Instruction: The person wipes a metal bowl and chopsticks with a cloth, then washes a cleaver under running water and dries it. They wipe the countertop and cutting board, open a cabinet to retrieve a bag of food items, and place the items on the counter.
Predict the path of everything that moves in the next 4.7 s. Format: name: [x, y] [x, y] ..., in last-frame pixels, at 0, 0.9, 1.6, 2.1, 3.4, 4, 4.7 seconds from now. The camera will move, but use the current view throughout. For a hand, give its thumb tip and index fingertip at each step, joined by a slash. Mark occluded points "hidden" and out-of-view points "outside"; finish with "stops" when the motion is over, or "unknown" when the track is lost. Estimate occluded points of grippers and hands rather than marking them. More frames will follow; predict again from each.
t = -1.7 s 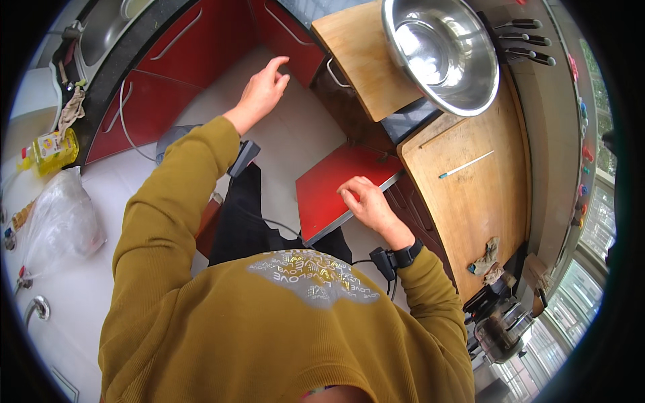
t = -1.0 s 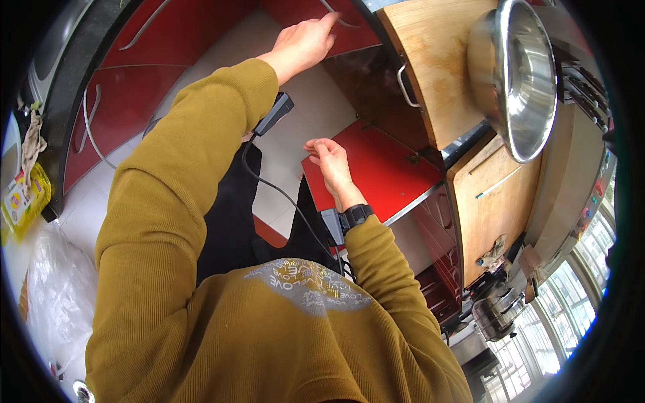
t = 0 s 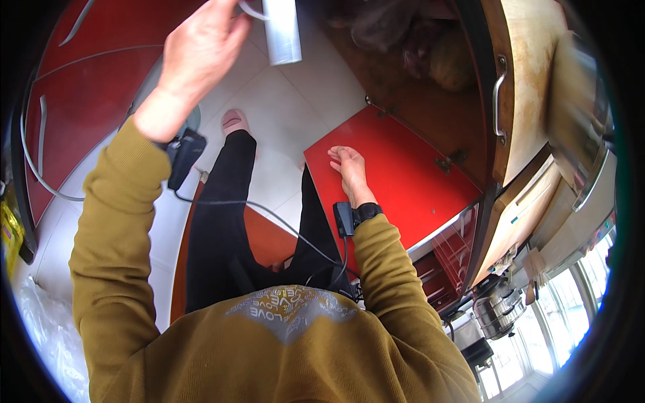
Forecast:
red cabinet door: [282, 28] [175, 13] outside outside stops
clear plastic bag: [381, 25] [381, 25] [381, 10] [341, 30] [341, 31] [341, 31] hidden
green-printed plastic bag of garlic: hidden hidden hidden [384, 25] [393, 48] [386, 86] [361, 177]
left hand: [244, 21]/outside [132, 56]/[128, 25] [133, 88]/[121, 67] [202, 115]/[202, 99] [226, 110]/[227, 99] [259, 139]/[264, 130] [317, 182]/[303, 146]
right hand: [340, 147]/[332, 147] [381, 64]/[388, 60] [381, 29]/[409, 27] [353, 61]/[351, 56] [418, 53]/[420, 57] [414, 80]/[413, 82] [433, 179]/[411, 163]

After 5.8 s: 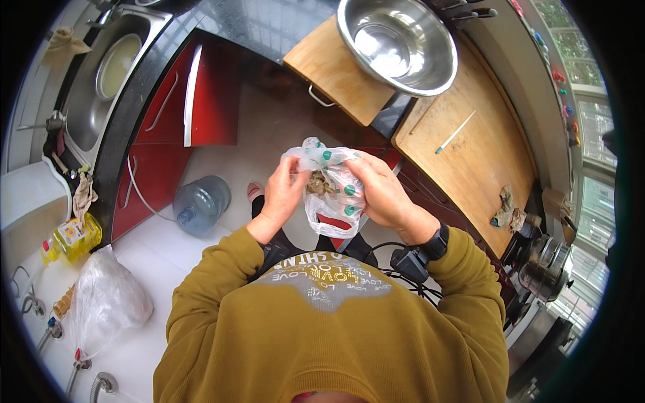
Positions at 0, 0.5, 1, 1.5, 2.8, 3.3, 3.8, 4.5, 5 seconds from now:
red cabinet door: [345, 238] [345, 238] [345, 238] [345, 238] [345, 238] [345, 238] [345, 238] [356, 192] [342, 177]
green-printed plastic bag of garlic: [326, 186] [429, 194] [499, 189] [505, 189] [491, 191] stops
garlic bulb: hidden hidden hidden hidden [477, 184] [482, 199] [433, 230] hidden hidden
left hand: [307, 170]/[297, 161] [384, 172]/[383, 181] [501, 171]/[498, 171] [498, 186]/[497, 179] [486, 173]/[490, 162] [484, 174]/[490, 160] [437, 146]/[441, 134] [187, 139]/[176, 132] [211, 139]/[203, 132]
right hand: [350, 156]/[331, 156] [491, 176]/[475, 172] [542, 188]/[539, 184] [488, 203]/[493, 193] [476, 192]/[481, 178] [480, 210]/[484, 192] [434, 239]/[432, 222] [365, 234]/[362, 216] [339, 219]/[341, 202]

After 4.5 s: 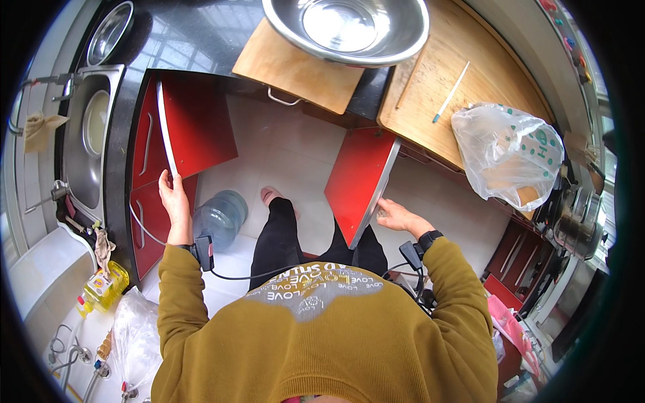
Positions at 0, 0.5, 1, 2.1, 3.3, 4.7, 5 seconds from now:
red cabinet door: [193, 126] [197, 123] [219, 92] [211, 88] [211, 88] hidden hidden
red cabinet door: [360, 181] [343, 169] [333, 141] [318, 96] stops
garlic bulb: hidden hidden hidden [305, 153] [319, 166] [365, 213] [418, 243]
left hand: [176, 173]/[166, 169] [200, 165]/[193, 160] [240, 145]/[236, 135] [289, 153]/[301, 149] [312, 153]/[327, 159] [371, 197]/[372, 207] [427, 234]/[421, 240]
right hand: [378, 223]/[372, 204] [348, 213]/[348, 194] [311, 167]/[317, 149] [306, 167]/[302, 144] [378, 174]/[379, 165] [396, 273]/[392, 272] [396, 294]/[392, 294]

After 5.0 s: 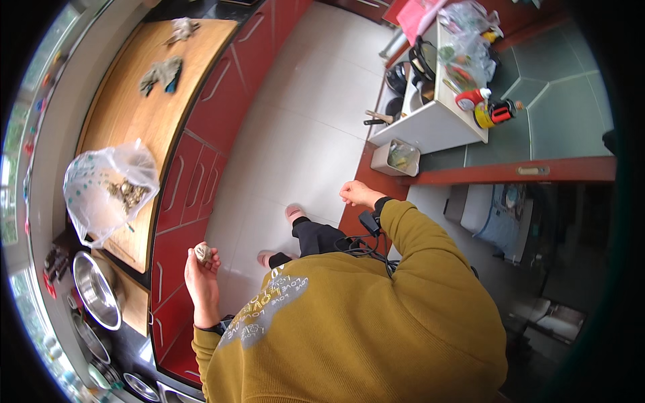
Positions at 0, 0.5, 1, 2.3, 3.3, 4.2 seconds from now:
garlic bulb: [203, 252] [248, 212] [272, 207] [380, 203] [420, 213] [436, 244]
left hand: [189, 250]/[203, 245] [236, 205]/[252, 207] [263, 199]/[276, 200] [376, 196]/[382, 198] [415, 210]/[420, 207] [431, 247]/[434, 238]
right hand: [340, 193]/[341, 197] [412, 225]/[410, 227] [413, 214]/[412, 216] [446, 215]/[444, 214] [449, 193]/[447, 191] [429, 184]/[428, 185]

